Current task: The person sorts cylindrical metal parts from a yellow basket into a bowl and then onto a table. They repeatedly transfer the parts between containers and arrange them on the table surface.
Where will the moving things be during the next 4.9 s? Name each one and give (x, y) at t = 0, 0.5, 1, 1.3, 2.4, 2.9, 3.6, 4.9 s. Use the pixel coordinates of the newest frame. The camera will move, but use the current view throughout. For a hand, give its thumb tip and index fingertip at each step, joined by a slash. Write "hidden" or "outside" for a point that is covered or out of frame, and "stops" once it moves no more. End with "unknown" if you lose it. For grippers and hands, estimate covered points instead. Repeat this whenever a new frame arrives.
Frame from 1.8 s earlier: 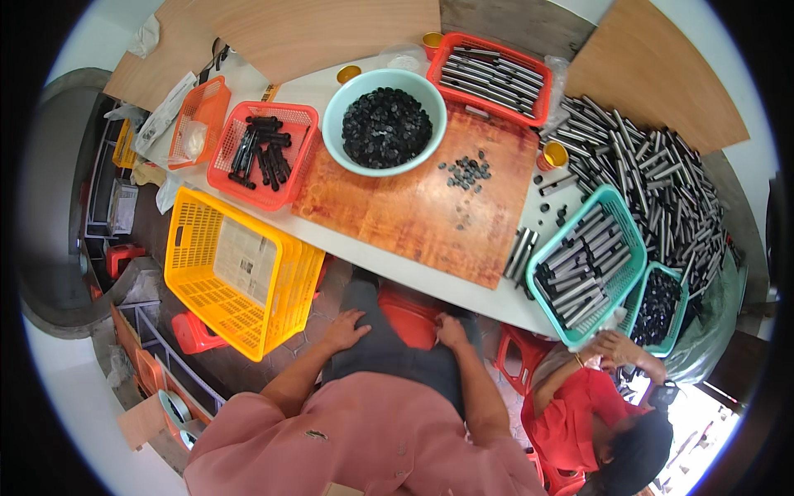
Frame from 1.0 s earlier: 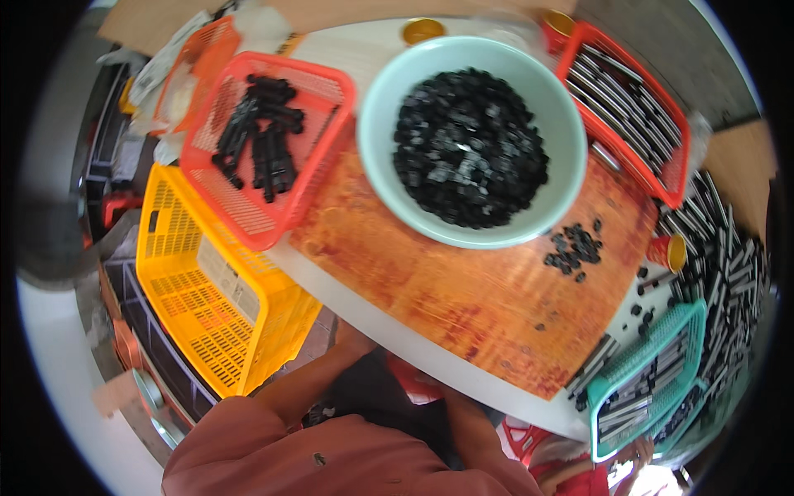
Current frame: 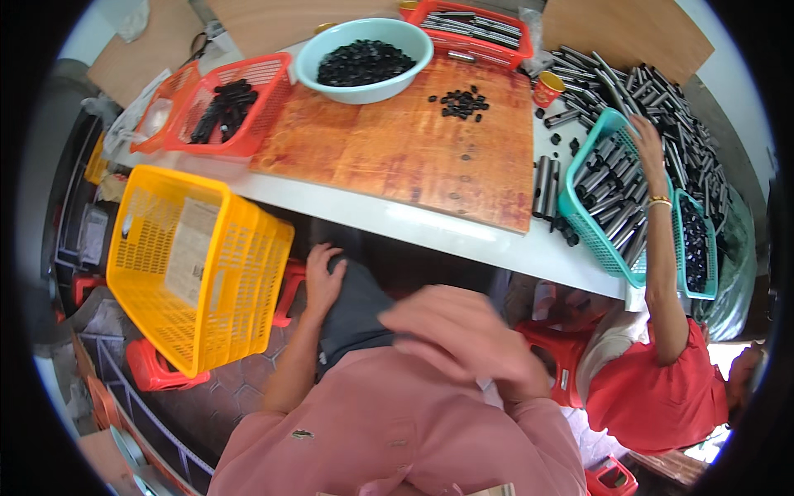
bunch of steel tubes: (546, 187) (546, 187) (546, 187) (546, 187) (533, 192) (533, 171) (664, 136) hidden
left hand: (345, 263)/(340, 251) (361, 278)/(358, 262) (399, 277)/(404, 265) (530, 212)/(545, 178) (518, 158)/(522, 159) (518, 162)/(533, 143) (449, 178)/(455, 165) (550, 116)/(545, 106)
right hand: (406, 342)/(393, 323) outside (592, 241)/(606, 232) (596, 227)/(600, 230) (591, 237)/(605, 229) (540, 204)/(548, 179) (664, 143)/(671, 137) (576, 292)/(580, 288)

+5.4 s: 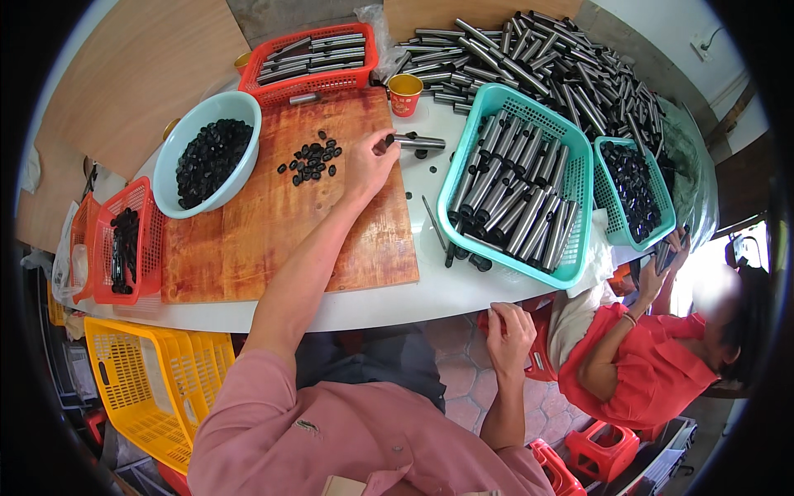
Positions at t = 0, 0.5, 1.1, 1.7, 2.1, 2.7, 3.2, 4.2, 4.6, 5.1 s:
thin metal rod: (434, 223) (434, 223) (434, 223) hidden hidden (454, 317) (435, 294) (449, 270) (435, 279) (352, 204)
large teal basket of steel tubes: (516, 186) (516, 186) (516, 186) (516, 186) (518, 180) (522, 185) (524, 193) (500, 188) stops
black plastic stem piece: hidden hidden hidden hidden hidden (447, 253) hidden hidden hidden (430, 260)
left hand: (396, 146)/(392, 135) (456, 44)/(431, 21) (434, 210)/(444, 184) (436, 230)/(433, 230) (434, 237)/(434, 235) (444, 299)/(456, 290) (435, 284)/(447, 266) (440, 268)/(444, 254) (438, 277)/(447, 264) (364, 195)/(377, 194)
right hand: (494, 313)/(497, 309) (488, 311)/(491, 306) (524, 276)/(534, 267) (460, 269)/(475, 247) (511, 270)/(528, 255) (499, 263)/(514, 256) (511, 286)/(522, 276) (542, 283)/(560, 264) (453, 314)/(459, 310) (432, 288)/(435, 279)

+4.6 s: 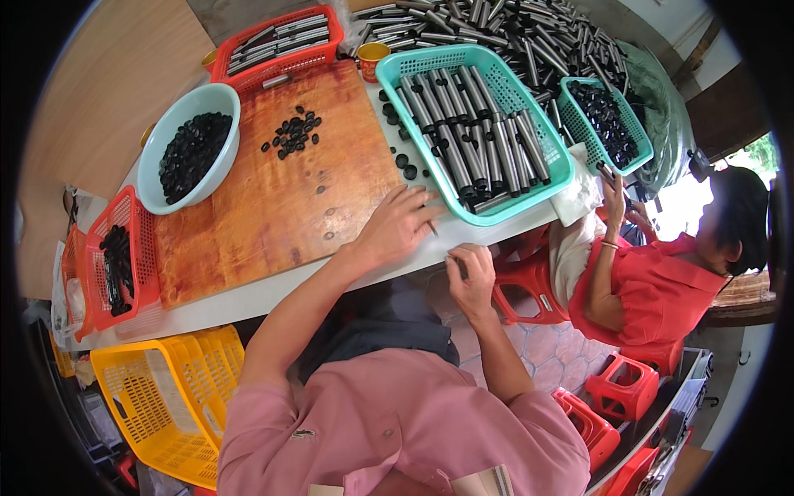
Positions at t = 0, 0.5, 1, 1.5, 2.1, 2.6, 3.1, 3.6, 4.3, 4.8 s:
thin metal rod: (429, 222) (337, 161) (351, 180) (335, 181) stops
black plastic stem piece: hidden (421, 208) hidden hidden hidden (413, 180) stops
left hand: (431, 222)/(438, 208) (347, 154)/(359, 152) (359, 173)/(359, 160) (344, 181)/(345, 161) (341, 181)/(341, 160) (341, 183)/(341, 161) (338, 182)/(339, 163) (344, 180)/(346, 161) stops
right hand: (452, 257)/(458, 251) (427, 235)/(429, 225) (417, 218)/(416, 196) (407, 187)/(402, 155) (409, 185)/(406, 174) (404, 216)/(391, 194) (480, 107)/(468, 93) (407, 157)/(413, 155) (421, 166)/(425, 167) (414, 146)/(412, 148)

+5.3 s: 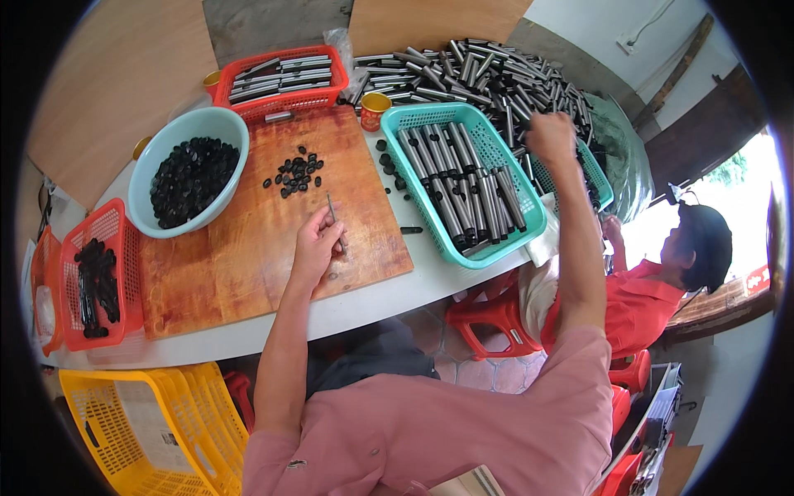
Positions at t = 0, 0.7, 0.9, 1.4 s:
thin metal rod: (335, 222) (331, 223) (333, 222) (381, 203)
steel tube with black end: hidden (443, 198) (444, 192) (467, 228)
left hand: (341, 225)/(340, 205) (340, 226)/(334, 205) (341, 223)/(337, 203) (389, 215)/(380, 185)
right hand: (534, 133)/(535, 127) (452, 216)/(457, 194) (459, 207)/(461, 195) (471, 255)/(476, 230)

